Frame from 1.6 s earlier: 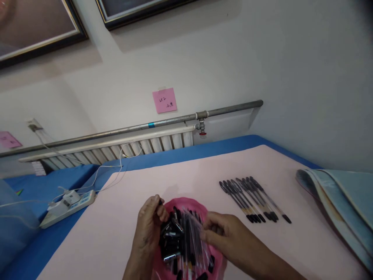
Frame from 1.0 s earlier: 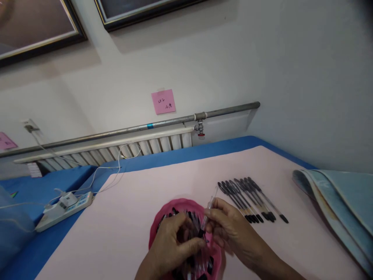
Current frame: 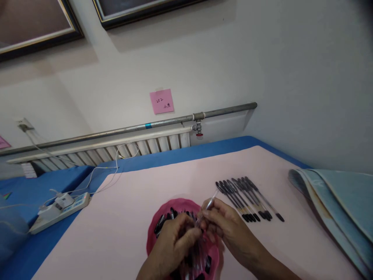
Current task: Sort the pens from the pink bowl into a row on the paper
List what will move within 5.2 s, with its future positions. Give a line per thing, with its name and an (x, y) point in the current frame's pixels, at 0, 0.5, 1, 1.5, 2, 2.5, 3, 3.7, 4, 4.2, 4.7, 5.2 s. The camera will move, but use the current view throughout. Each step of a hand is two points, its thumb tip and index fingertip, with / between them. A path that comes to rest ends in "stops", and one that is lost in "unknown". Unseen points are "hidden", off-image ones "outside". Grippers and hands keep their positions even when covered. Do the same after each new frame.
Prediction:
clear pen with black ends: hidden hidden hidden (234, 202) (193, 233) (205, 235) (196, 231) (192, 236) (191, 233) stops
left hand: (198, 226)/(197, 237) (186, 219)/(182, 235) (182, 227)/(178, 235) (185, 225)/(180, 234) (180, 210)/(186, 208) (167, 208)/(159, 220) (175, 207)/(182, 210) (178, 206)/(181, 210) (175, 206)/(180, 208) stops
right hand: (202, 209)/(205, 212) (202, 213)/(206, 216) (233, 201)/(226, 203) (238, 208)/(231, 210) (207, 247)/(199, 246) (214, 242)/(209, 239) (205, 242)/(200, 243) (198, 252)/(201, 242) (191, 238)/(192, 248) (190, 239)/(193, 242) (190, 246)/(197, 243) (190, 235)/(190, 241)

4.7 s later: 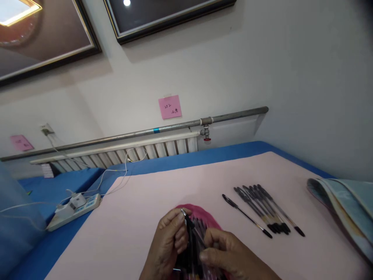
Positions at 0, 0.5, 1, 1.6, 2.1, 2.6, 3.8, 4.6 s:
clear pen with black ends: (202, 242) (201, 240) (202, 244) (207, 235) (206, 236) (203, 238) (201, 238) (213, 225)
left hand: (184, 213)/(189, 214) (184, 213)/(188, 214) (184, 212)/(188, 214) (173, 205)/(169, 218) (189, 214)/(194, 215) (194, 223)/(197, 224) (182, 208)/(187, 219) (194, 225)/(189, 229)
right hand: (200, 255)/(207, 253) (200, 244)/(200, 250) (201, 236)/(199, 253) (202, 238)/(212, 241) (201, 237)/(210, 240) (198, 237)/(206, 246) (199, 241)/(208, 254) (208, 223)/(212, 230)

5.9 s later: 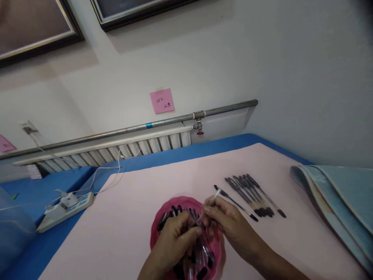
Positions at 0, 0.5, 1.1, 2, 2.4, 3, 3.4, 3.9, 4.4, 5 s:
clear pen with black ends: (236, 203) (236, 203) (223, 195) (205, 221) (200, 241) (202, 230) (198, 241) stops
left hand: (203, 227)/(196, 233) (187, 213)/(183, 229) (175, 214)/(173, 223) (179, 203)/(181, 213) (166, 196)/(169, 207) (174, 203)/(178, 213) (181, 204)/(187, 212) (177, 202)/(183, 208) stops
right hand: (203, 204)/(206, 211) (204, 204)/(207, 210) (223, 200)/(221, 204) (214, 228)/(204, 223) (213, 254)/(206, 249) (209, 237)/(207, 236) (204, 247)/(203, 243) (195, 241)/(201, 243) (195, 226)/(190, 239) (194, 237)/(198, 237)

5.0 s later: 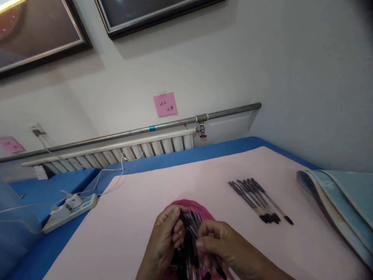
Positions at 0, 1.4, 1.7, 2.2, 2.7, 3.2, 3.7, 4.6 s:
clear pen with black ends: (202, 244) (201, 236) (209, 236) (202, 236) (207, 220) (209, 213) stops
left hand: (180, 206)/(185, 211) (177, 203)/(175, 215) (164, 198)/(163, 206) (180, 205)/(183, 212) (168, 202)/(164, 218) (209, 240)/(202, 240) (207, 234)/(205, 245) (208, 235)/(201, 239)
right hand: (197, 243)/(201, 243) (201, 240)/(202, 245) (204, 232)/(206, 238) (203, 238)/(205, 244) (209, 220)/(213, 228) (207, 209)/(210, 217) (206, 212)/(210, 223) (208, 209)/(210, 219)

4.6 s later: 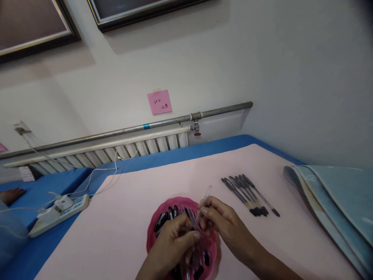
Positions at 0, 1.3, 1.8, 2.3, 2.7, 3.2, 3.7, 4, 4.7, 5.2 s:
clear pen with black ends: (202, 210) (205, 217) (203, 210) hidden hidden hidden hidden hidden hidden hidden
clear pen with black ends: hidden hidden hidden hidden hidden (235, 200) (198, 234) (205, 236) (193, 237) (191, 236)
clear pen with black ends: hidden hidden hidden hidden hidden (232, 200) (231, 208) stops
left hand: (201, 230)/(194, 235) (181, 224)/(193, 239) (178, 213)/(178, 228) (179, 211)/(176, 227) (181, 212)/(177, 227) (177, 207)/(174, 223) (175, 202)/(173, 213) (152, 198)/(153, 209) (173, 206)/(179, 207) (172, 204)/(175, 208)
right hand: (201, 205)/(203, 215) (205, 214)/(203, 217) (202, 208)/(205, 215) (222, 196)/(221, 203) unknown

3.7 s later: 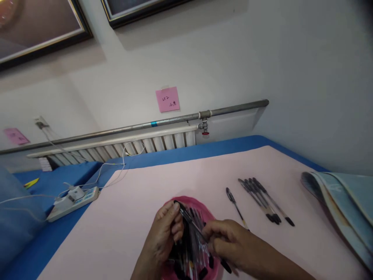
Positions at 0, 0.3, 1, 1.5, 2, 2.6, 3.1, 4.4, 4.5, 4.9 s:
clear pen with black ends: (203, 236) (211, 239) (199, 239) (196, 237) (198, 237) (195, 234) (195, 238) (198, 230) (200, 240) (208, 231)
black ink refill: hidden hidden hidden hidden hidden hidden hidden hidden (172, 213) (165, 209)
left hand: (181, 201)/(179, 212) (158, 196)/(159, 206) (179, 205)/(185, 207) (178, 203)/(181, 208) (179, 203)/(183, 208) (179, 203)/(183, 208) (171, 198)/(171, 208) (176, 199)/(175, 213) (164, 194)/(164, 207) (150, 191)/(148, 205)
right hand: (212, 248)/(209, 251) (221, 249)/(217, 250) (208, 250)/(199, 248) (197, 236)/(195, 248) (195, 238)/(199, 246) (195, 233)/(192, 249) (197, 248)/(201, 248) (200, 238)/(204, 244) unknown

